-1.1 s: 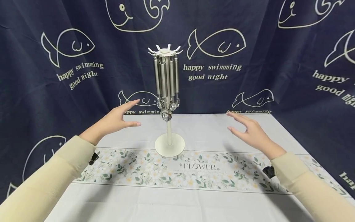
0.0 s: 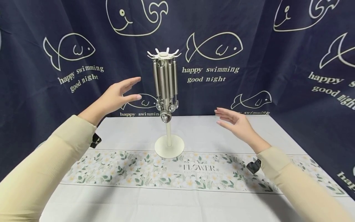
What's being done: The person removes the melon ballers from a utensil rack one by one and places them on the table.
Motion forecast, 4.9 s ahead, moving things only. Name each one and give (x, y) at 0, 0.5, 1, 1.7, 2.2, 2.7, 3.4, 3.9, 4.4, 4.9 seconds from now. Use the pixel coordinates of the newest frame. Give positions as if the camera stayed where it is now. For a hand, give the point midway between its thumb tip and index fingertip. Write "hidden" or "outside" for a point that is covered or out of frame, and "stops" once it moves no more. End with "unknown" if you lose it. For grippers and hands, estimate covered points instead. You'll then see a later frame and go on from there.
small steel melon baller: (176, 85) (176, 85) (176, 85) (176, 85) (176, 85) (176, 85) (176, 85) (177, 84) (180, 81) (186, 79)
left hand: (143, 87) (142, 74) (145, 63) (147, 52) (152, 53) (155, 53) (155, 51) (155, 54) stops
right hand: (221, 116) (208, 111) (198, 106) (192, 97) (184, 92) (181, 88) (178, 87) (180, 86) (183, 84) (188, 84)

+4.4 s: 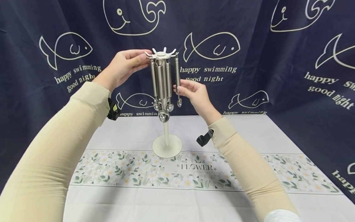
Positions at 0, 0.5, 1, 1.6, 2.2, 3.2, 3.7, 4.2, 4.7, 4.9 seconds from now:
small steel melon baller: (178, 81) (184, 79) (191, 81) (196, 89) (198, 98) (198, 113) (198, 119) (196, 128) (195, 134) (194, 135)
right hand: (180, 84) (186, 83) (193, 85) (199, 91) (201, 100) (201, 114) (201, 119) (199, 129) (198, 134) (198, 135)

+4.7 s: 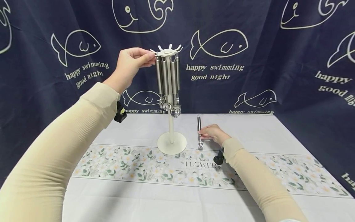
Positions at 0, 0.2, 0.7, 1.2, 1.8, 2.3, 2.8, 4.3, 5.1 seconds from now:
right hand: (203, 132) (203, 134) (202, 135) (202, 136) (202, 136) (202, 136) (204, 131) (197, 104) (188, 83)

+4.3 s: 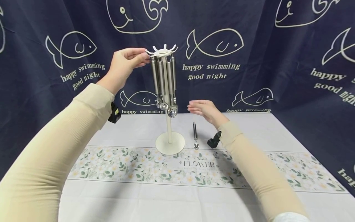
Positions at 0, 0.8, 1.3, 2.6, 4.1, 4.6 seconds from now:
medium steel melon baller: (174, 81) (174, 81) (174, 81) (178, 73) (190, 87) (195, 98)
right hand: (193, 104) (184, 83) (180, 76) (181, 72) (193, 85) (198, 94)

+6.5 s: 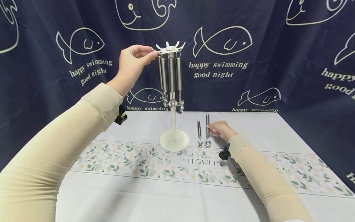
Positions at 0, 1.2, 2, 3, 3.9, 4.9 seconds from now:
right hand: (211, 127) (211, 130) (211, 131) (214, 122) (214, 97) (193, 75)

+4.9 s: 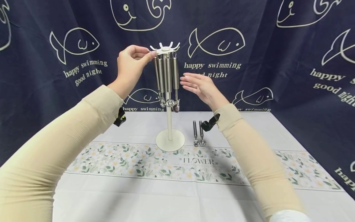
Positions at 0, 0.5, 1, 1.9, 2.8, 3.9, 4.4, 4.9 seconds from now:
large steel melon baller: (176, 82) (176, 82) (175, 82) (175, 82) (178, 82) (185, 78) (191, 80) (193, 85)
right hand: (188, 75) (180, 76) (179, 77) (179, 78) (182, 77) (189, 74) (195, 75) (197, 80)

